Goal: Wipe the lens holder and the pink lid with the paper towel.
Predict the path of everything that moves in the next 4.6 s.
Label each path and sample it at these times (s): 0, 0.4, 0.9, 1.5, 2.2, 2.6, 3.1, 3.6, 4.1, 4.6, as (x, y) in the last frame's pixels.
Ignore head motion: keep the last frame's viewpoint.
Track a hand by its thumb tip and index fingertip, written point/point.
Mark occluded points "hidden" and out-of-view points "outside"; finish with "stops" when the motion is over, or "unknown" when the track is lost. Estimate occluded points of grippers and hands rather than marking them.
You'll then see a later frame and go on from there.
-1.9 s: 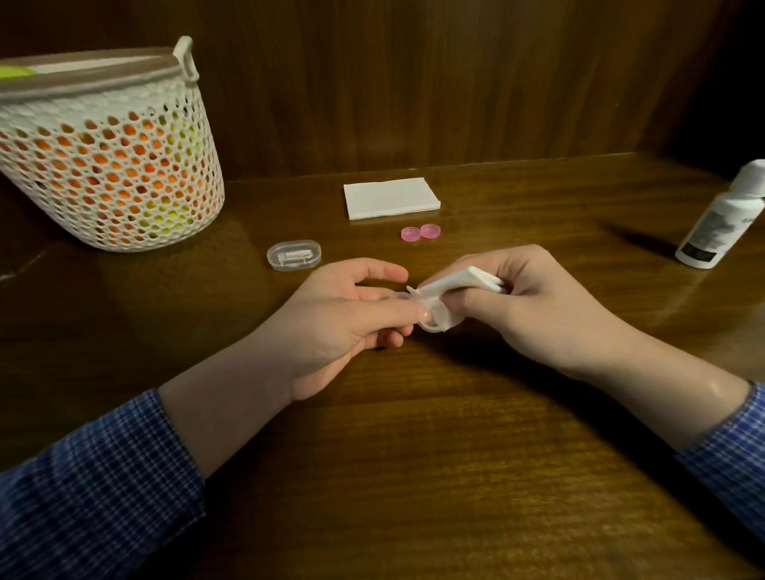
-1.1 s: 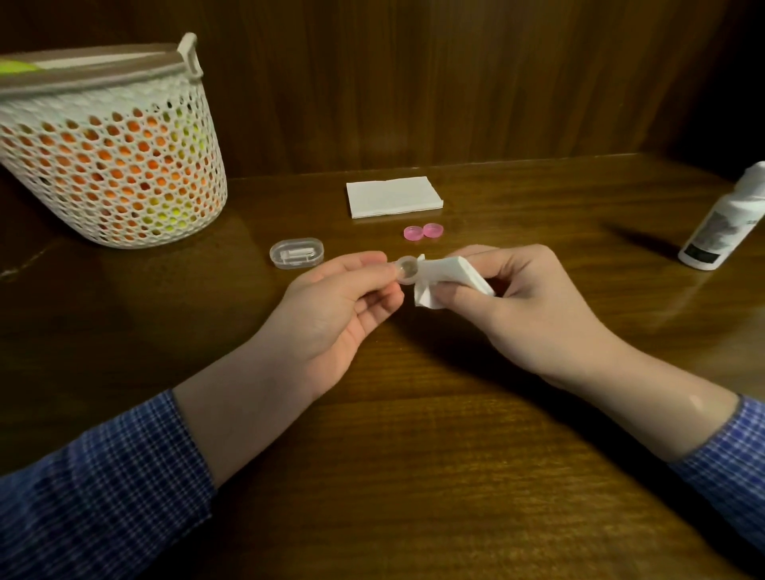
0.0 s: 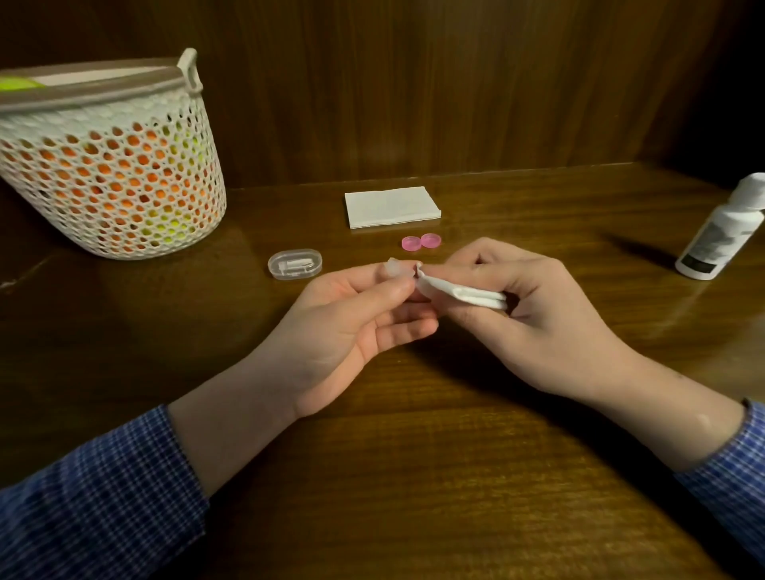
clear contact lens holder: (397, 270) (401, 277) (433, 317) (397, 293) (363, 302) stops
pink lid: (430, 240) (430, 240) (430, 240) (430, 240) (430, 240) (430, 240) (427, 242) (422, 264) (423, 290) (418, 296)
small folded paper towel: (461, 293) (467, 298) (460, 314) (500, 245) (485, 227) (454, 239) (455, 243) (478, 281) (477, 310) (465, 259)
left hand: (406, 287)/(437, 276) (409, 288)/(443, 289) (420, 310)/(453, 302) (396, 299)/(398, 279) (363, 299)/(363, 269) (363, 283)/(361, 249) (364, 282)/(361, 246) (387, 274)/(409, 279) (415, 292)/(453, 298) (412, 295)/(445, 298)
right hand: (437, 298)/(412, 279) (444, 301)/(423, 290) (444, 310)/(422, 315) (487, 253)/(472, 266) (469, 225)/(475, 217) (429, 234)/(439, 217) (416, 245)/(425, 236) (424, 287)/(419, 269) (426, 309)/(410, 272) (449, 269)/(446, 208)

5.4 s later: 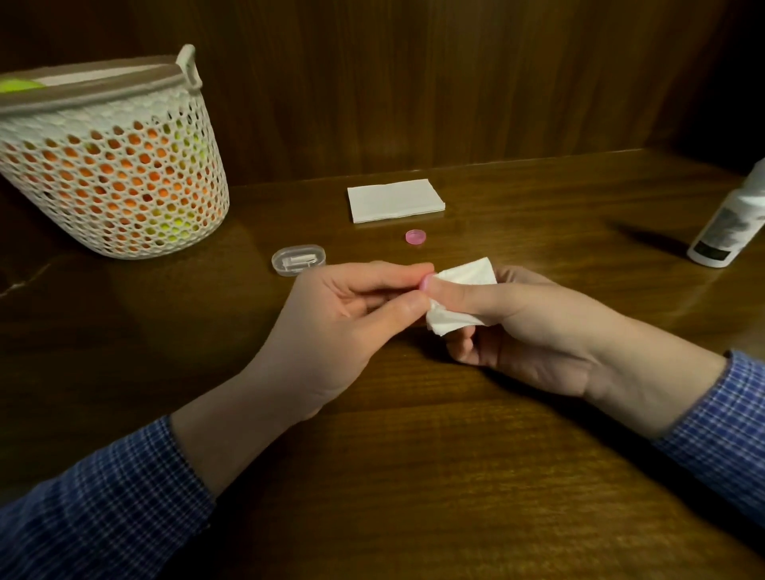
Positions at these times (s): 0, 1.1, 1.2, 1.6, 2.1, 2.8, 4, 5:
pink lid: (427, 285) (435, 285) (439, 283) (427, 329) (427, 287) (344, 261) (308, 310) hidden
pink lid: (415, 237) (415, 237) (415, 237) (415, 237) (415, 237) (415, 237) (415, 237) (402, 286)
small folded paper towel: (461, 294) (463, 302) (470, 299) (469, 314) (463, 294) (495, 258) (498, 252) (482, 272)
left hand: (420, 303)/(437, 267) (424, 302)/(448, 266) (427, 307)/(447, 263) (433, 311)/(444, 342) (424, 306)/(439, 273) (346, 266)/(357, 236) (415, 211)/(408, 176) (412, 303)/(405, 206)
right hand: (425, 293)/(419, 298) (433, 290)/(413, 295) (437, 288)/(419, 287) (427, 334)/(432, 323) (428, 292)/(420, 297) (451, 256)/(457, 255) (466, 245)/(464, 246) (448, 263)/(429, 267)

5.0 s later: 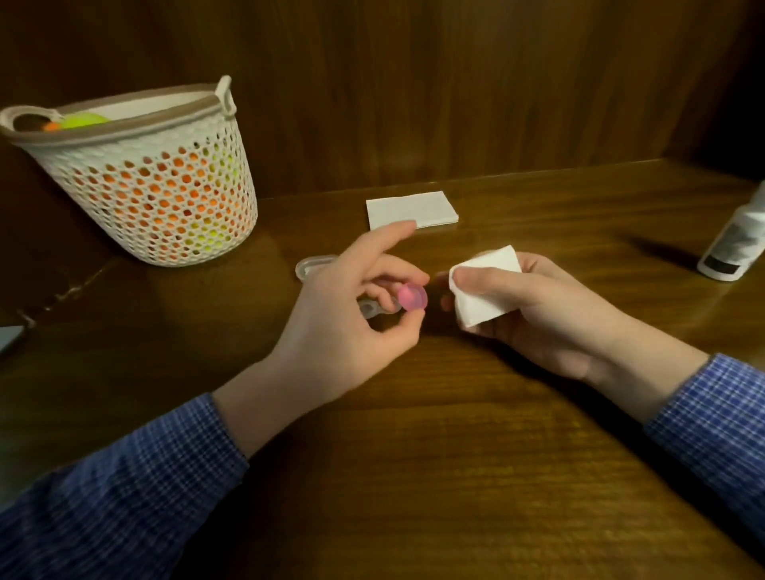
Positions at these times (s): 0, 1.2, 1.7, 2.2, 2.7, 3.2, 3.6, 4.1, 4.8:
pink lid: (412, 297) (430, 313) (436, 319) (437, 314) (440, 322) (444, 308) (433, 345) (450, 297) (442, 301)
small folded paper towel: (485, 285) (472, 307) (471, 303) (474, 303) (471, 314) (475, 302) (469, 322) (467, 311) (459, 309)
left hand: (422, 312)/(416, 224) (430, 327)/(451, 326) (437, 334)/(455, 324) (437, 325)/(460, 326) (446, 337)/(462, 344) (449, 330)/(453, 280) (437, 323)/(454, 342) (451, 311)/(457, 281) (439, 320)/(445, 279)
right hand: (454, 276)/(437, 279) (434, 314)/(439, 307) (439, 327)/(436, 324) (446, 318)/(434, 312) (444, 330)/(440, 323) (443, 320)/(438, 320) (441, 341)/(442, 326) (449, 308)/(426, 316) (433, 305)/(420, 305)

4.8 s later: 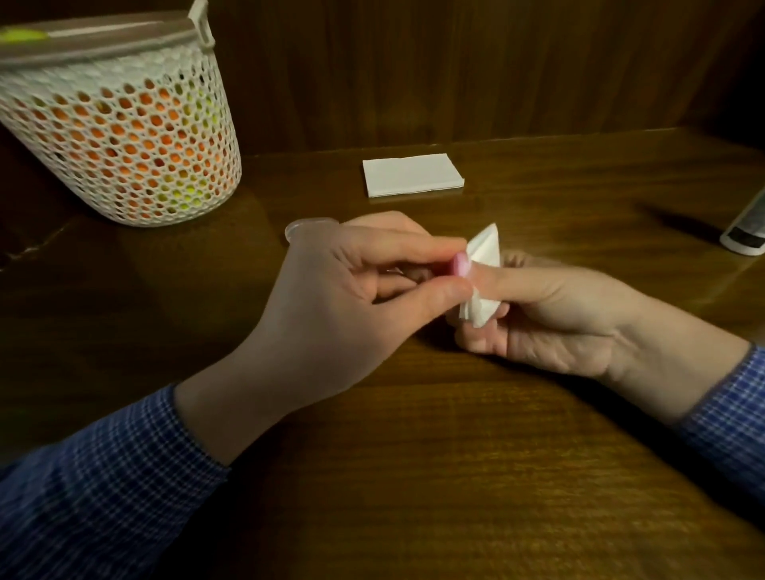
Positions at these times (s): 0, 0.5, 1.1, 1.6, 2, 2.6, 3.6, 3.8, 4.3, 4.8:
pink lid: (460, 265) (444, 309) (444, 286) (450, 274) (443, 250) (384, 213) (292, 289) stops
small folded paper towel: (482, 274) (487, 275) (496, 253) (488, 269) (497, 254) (511, 235) (503, 244) (489, 251) (423, 231) (385, 168)
left hand: (456, 286)/(465, 239) (441, 289)/(465, 308) (437, 274)/(464, 278) (454, 295)/(463, 254) (436, 271)/(454, 248) (369, 208)/(389, 187) (301, 295)/(311, 224) (312, 269)/(316, 231) (378, 225)/(390, 217) (363, 160)/(359, 168)
right hand: (451, 269)/(435, 268) (451, 297)/(457, 287) (454, 266)/(475, 227) (441, 280)/(448, 289) (464, 273)/(455, 275) (475, 238)/(465, 235) (471, 241)/(461, 247) (461, 243)/(446, 252) (425, 246)/(431, 288) (422, 274)/(421, 289)

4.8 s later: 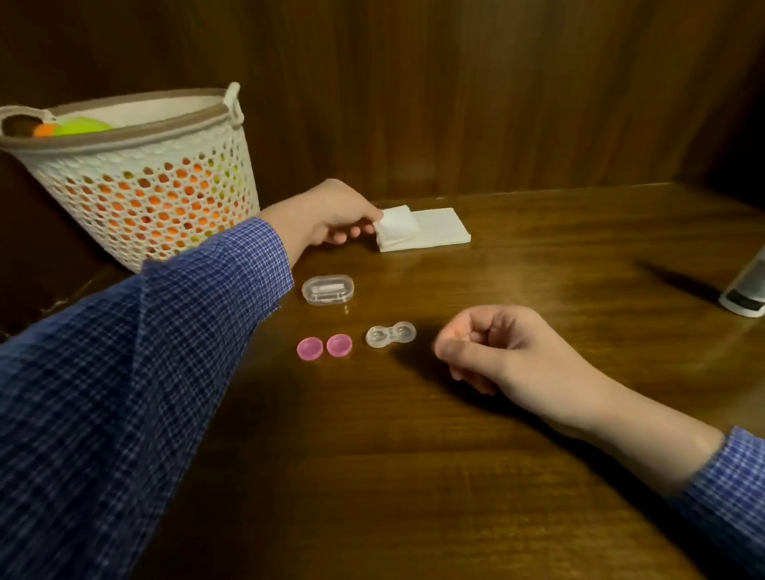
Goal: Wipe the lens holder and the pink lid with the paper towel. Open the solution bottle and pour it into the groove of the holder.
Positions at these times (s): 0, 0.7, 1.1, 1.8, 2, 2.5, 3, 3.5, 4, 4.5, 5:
clear contact lens holder: (391, 335) (391, 335) (391, 335) (391, 335) (391, 335) (391, 335) (391, 335) (391, 335) (391, 335) (405, 345) (435, 380)
small folded paper towel: (396, 225) (379, 233) stops
white solution bottle: (748, 288) (748, 288) outside (436, 332) (417, 321) (412, 349) (409, 355) (443, 297) (503, 250) (492, 272) (469, 305)
left hand: (375, 218)/(370, 225) (522, 246)/(528, 250) (710, 318)/(713, 322) (426, 229)/(439, 252) (379, 276)/(398, 283) (377, 294)/(403, 323) (361, 289)/(393, 332) (375, 279)/(392, 290) (401, 336)/(394, 272) (407, 346)/(406, 285) (432, 390)/(434, 312)
right hand: (435, 342)/(435, 358) (705, 305)/(718, 293) (750, 269)/outside (394, 354)/(398, 316) (379, 348)/(385, 315) (376, 377)/(388, 350) (372, 386)/(384, 366) (452, 300)/(416, 268) (515, 235)/(474, 245) (490, 248)/(453, 267) (450, 279)/(447, 301)

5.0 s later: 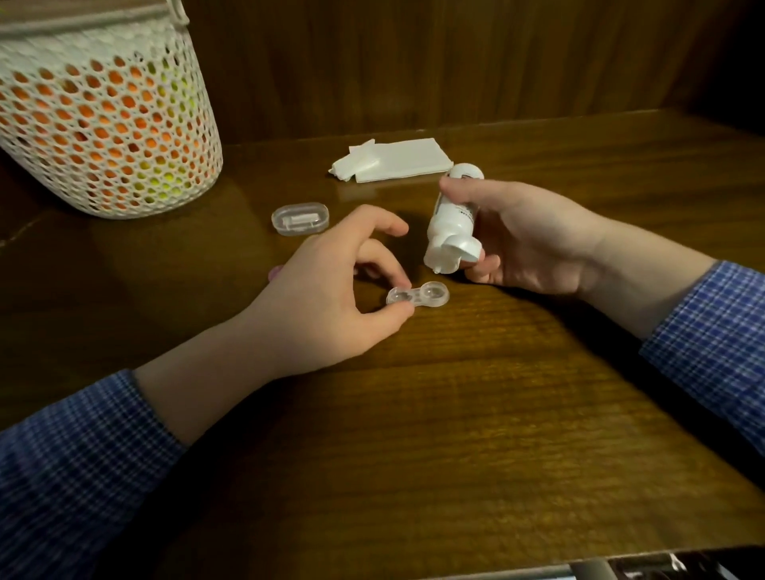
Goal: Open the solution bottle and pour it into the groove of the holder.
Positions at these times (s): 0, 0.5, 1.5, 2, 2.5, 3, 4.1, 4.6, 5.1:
left hand: (416, 306)/(416, 222) (415, 304)/(412, 234) (416, 312)/(416, 248) stops
right hand: (433, 187)/(430, 217) (429, 191)/(429, 224) (422, 196)/(423, 222) stops

